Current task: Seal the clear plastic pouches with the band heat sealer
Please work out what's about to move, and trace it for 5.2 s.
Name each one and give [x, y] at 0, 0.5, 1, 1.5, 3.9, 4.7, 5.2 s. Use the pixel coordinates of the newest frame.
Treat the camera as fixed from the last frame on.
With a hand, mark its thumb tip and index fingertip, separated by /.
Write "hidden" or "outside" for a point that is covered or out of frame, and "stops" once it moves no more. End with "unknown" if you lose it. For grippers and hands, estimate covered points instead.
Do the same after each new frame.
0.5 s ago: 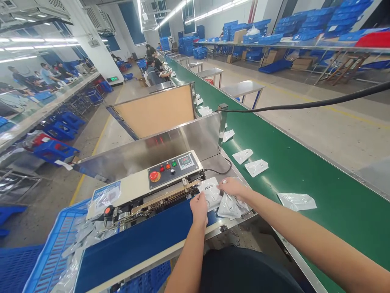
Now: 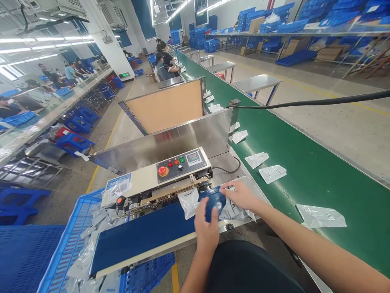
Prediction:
clear plastic pouch: [230, 209] [232, 201] [214, 193] [185, 205] hidden hidden hidden
clear plastic pouch: [247, 213] [254, 218] [241, 202] [226, 201] hidden hidden hidden
clear plastic pouch: [272, 173] [272, 173] [272, 173] [272, 173] hidden [322, 231] [271, 215]
clear plastic pouch: [257, 160] [257, 160] [257, 160] [257, 160] hidden [298, 205] [254, 208]
clear plastic pouch: [240, 136] [240, 136] [240, 136] [240, 136] [240, 136] [276, 203] [230, 195]
left hand: [214, 208]/[206, 198] [223, 194]/[226, 206] [206, 189]/[210, 200] [227, 206]/[224, 199] [218, 186]/[217, 186] [251, 206]/[247, 198] [219, 193]/[223, 197]
right hand: [220, 191]/[221, 192] [233, 191]/[235, 195] [218, 184]/[222, 187] [224, 179]/[223, 181] unknown

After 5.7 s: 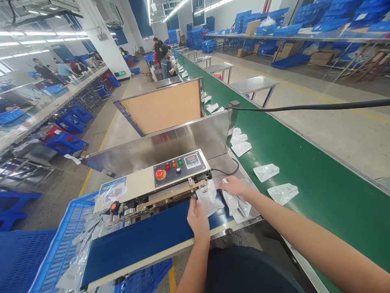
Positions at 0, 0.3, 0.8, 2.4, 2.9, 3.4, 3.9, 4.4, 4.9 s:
clear plastic pouch: [244, 208] [244, 213] [262, 216] [222, 196] [236, 208] [236, 208] [236, 208] hidden hidden
clear plastic pouch: [231, 202] [225, 199] [228, 197] [137, 230] hidden hidden hidden hidden hidden
clear plastic pouch: [209, 198] [192, 208] [192, 208] hidden hidden hidden hidden hidden hidden
clear plastic pouch: [371, 261] [371, 261] [371, 261] [371, 261] [371, 261] outside [377, 287] [287, 243] [257, 225]
clear plastic pouch: [283, 193] [283, 193] [283, 193] [283, 193] [283, 193] [283, 193] [277, 210] [272, 222] [251, 218]
clear plastic pouch: [266, 172] [266, 172] [266, 172] [266, 172] [266, 172] [266, 172] [261, 190] [257, 206] [236, 203]
left hand: [200, 202]/[197, 200] [231, 208]/[223, 196] [221, 193]/[224, 202] [208, 188]/[209, 191] [185, 207]/[181, 203] [214, 191]/[210, 189] [204, 207]/[202, 206] [238, 203]/[235, 197] [225, 196]/[228, 209]
right hand: [217, 186]/[223, 188] [217, 187]/[222, 191] [234, 190]/[236, 195] [216, 183]/[220, 188] [330, 228]/[337, 236] outside unknown

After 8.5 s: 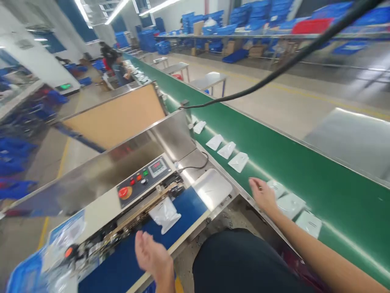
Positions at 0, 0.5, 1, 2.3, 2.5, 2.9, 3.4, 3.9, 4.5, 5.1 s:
clear plastic pouch: [309, 224] [307, 226] [306, 228] [220, 194] [212, 197] [211, 217] [225, 211] [209, 201] [194, 204] [188, 196]
clear plastic pouch: [290, 206] [290, 206] [297, 216] [208, 197] [200, 201] [194, 214] [199, 201] [184, 200] [152, 229] [152, 229]
clear plastic pouch: [275, 189] [275, 189] [289, 205] [192, 193] [184, 197] [165, 217] [165, 217] [165, 217] [165, 217] hidden
left hand: [148, 230]/[144, 229] [170, 200]/[169, 197] [171, 209]/[172, 207] [186, 189]/[189, 194] [179, 197]/[182, 199] [197, 212]/[187, 201] [192, 196]/[199, 201] [177, 199]/[181, 200] [188, 199]/[192, 198] [181, 192]/[182, 195]

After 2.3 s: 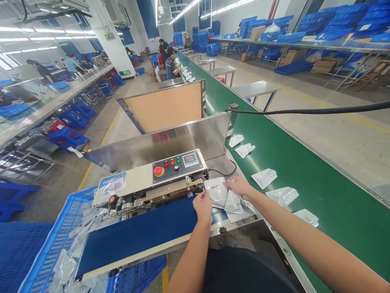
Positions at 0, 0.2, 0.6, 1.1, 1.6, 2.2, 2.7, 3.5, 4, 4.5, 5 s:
clear plastic pouch: [249, 204] [238, 204] [235, 222] [253, 223] [233, 207] [220, 203] [211, 193] [169, 209] [169, 209] [169, 209] hidden
clear plastic pouch: [234, 203] [224, 203] [217, 212] [225, 203] [207, 196] [174, 209] [174, 209] hidden hidden hidden hidden
clear plastic pouch: [216, 192] [207, 193] [186, 203] [186, 203] [186, 203] [186, 203] hidden hidden hidden hidden hidden
clear plastic pouch: [306, 217] [306, 217] [306, 217] [306, 217] [306, 217] [306, 217] [306, 217] hidden hidden [296, 213] [267, 218]
clear plastic pouch: [283, 196] [283, 196] [283, 196] [283, 196] [283, 196] [283, 196] [283, 196] [283, 196] [276, 212] [273, 219] [242, 214]
clear plastic pouch: [264, 177] [264, 177] [264, 177] [264, 177] [264, 177] [264, 177] [264, 177] [264, 177] [268, 187] [274, 200] [224, 198]
left hand: [209, 187]/[210, 193] [201, 191]/[202, 195] [219, 212]/[209, 198] [217, 195]/[221, 203] [200, 192]/[202, 195] [213, 196]/[215, 197] [204, 188]/[204, 191] [185, 190]/[182, 187] [191, 195]/[189, 193] [232, 207]/[229, 200] [217, 194]/[219, 204]
right hand: [223, 184]/[228, 187] [214, 186]/[219, 189] [213, 191]/[214, 193] [228, 194]/[232, 200] [212, 186]/[219, 191] [222, 193]/[218, 192] [215, 183]/[217, 188] unknown

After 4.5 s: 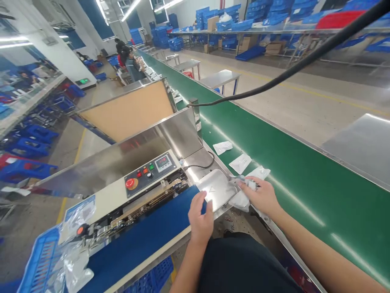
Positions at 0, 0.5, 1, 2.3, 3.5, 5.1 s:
clear plastic pouch: [249, 194] [216, 209] [195, 203] [198, 203] [196, 199] [134, 221]
clear plastic pouch: [241, 201] [213, 206] [194, 201] [183, 196] [114, 249] hidden
clear plastic pouch: [239, 184] [202, 193] [186, 196] [102, 257] hidden hidden
clear plastic pouch: [259, 173] [259, 173] [259, 173] [259, 173] [259, 173] [313, 241]
clear plastic pouch: [240, 163] [240, 163] [240, 163] [240, 163] [240, 163] [303, 227]
left hand: [208, 201]/[206, 194] [195, 191]/[200, 200] [178, 192]/[184, 197] [181, 193]/[187, 200] [197, 194]/[201, 195] [182, 195]/[181, 193]
right hand: [239, 183]/[241, 184] [207, 186]/[211, 190] [192, 186]/[198, 187] [191, 186]/[198, 188] [207, 187]/[208, 190] [303, 213]/[307, 218]

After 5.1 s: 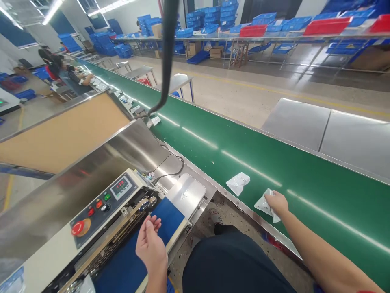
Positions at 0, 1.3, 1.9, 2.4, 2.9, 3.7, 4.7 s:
clear plastic pouch: [274, 212] [200, 232] [186, 231] [176, 230] [189, 231] [186, 207] [171, 221]
clear plastic pouch: [265, 203] [189, 241] [173, 238] [161, 235] [155, 232] [161, 212] outside
clear plastic pouch: [238, 183] [175, 227] [162, 212] [133, 253] [133, 253] [133, 253] hidden
left hand: [149, 220]/[150, 217] [168, 223]/[179, 220] [155, 213]/[162, 222] [161, 232]/[162, 225] [155, 225]/[170, 214] [156, 207]/[162, 209] [159, 222]/[169, 218]
right hand: [264, 190]/[267, 193] [179, 217]/[184, 212] unknown

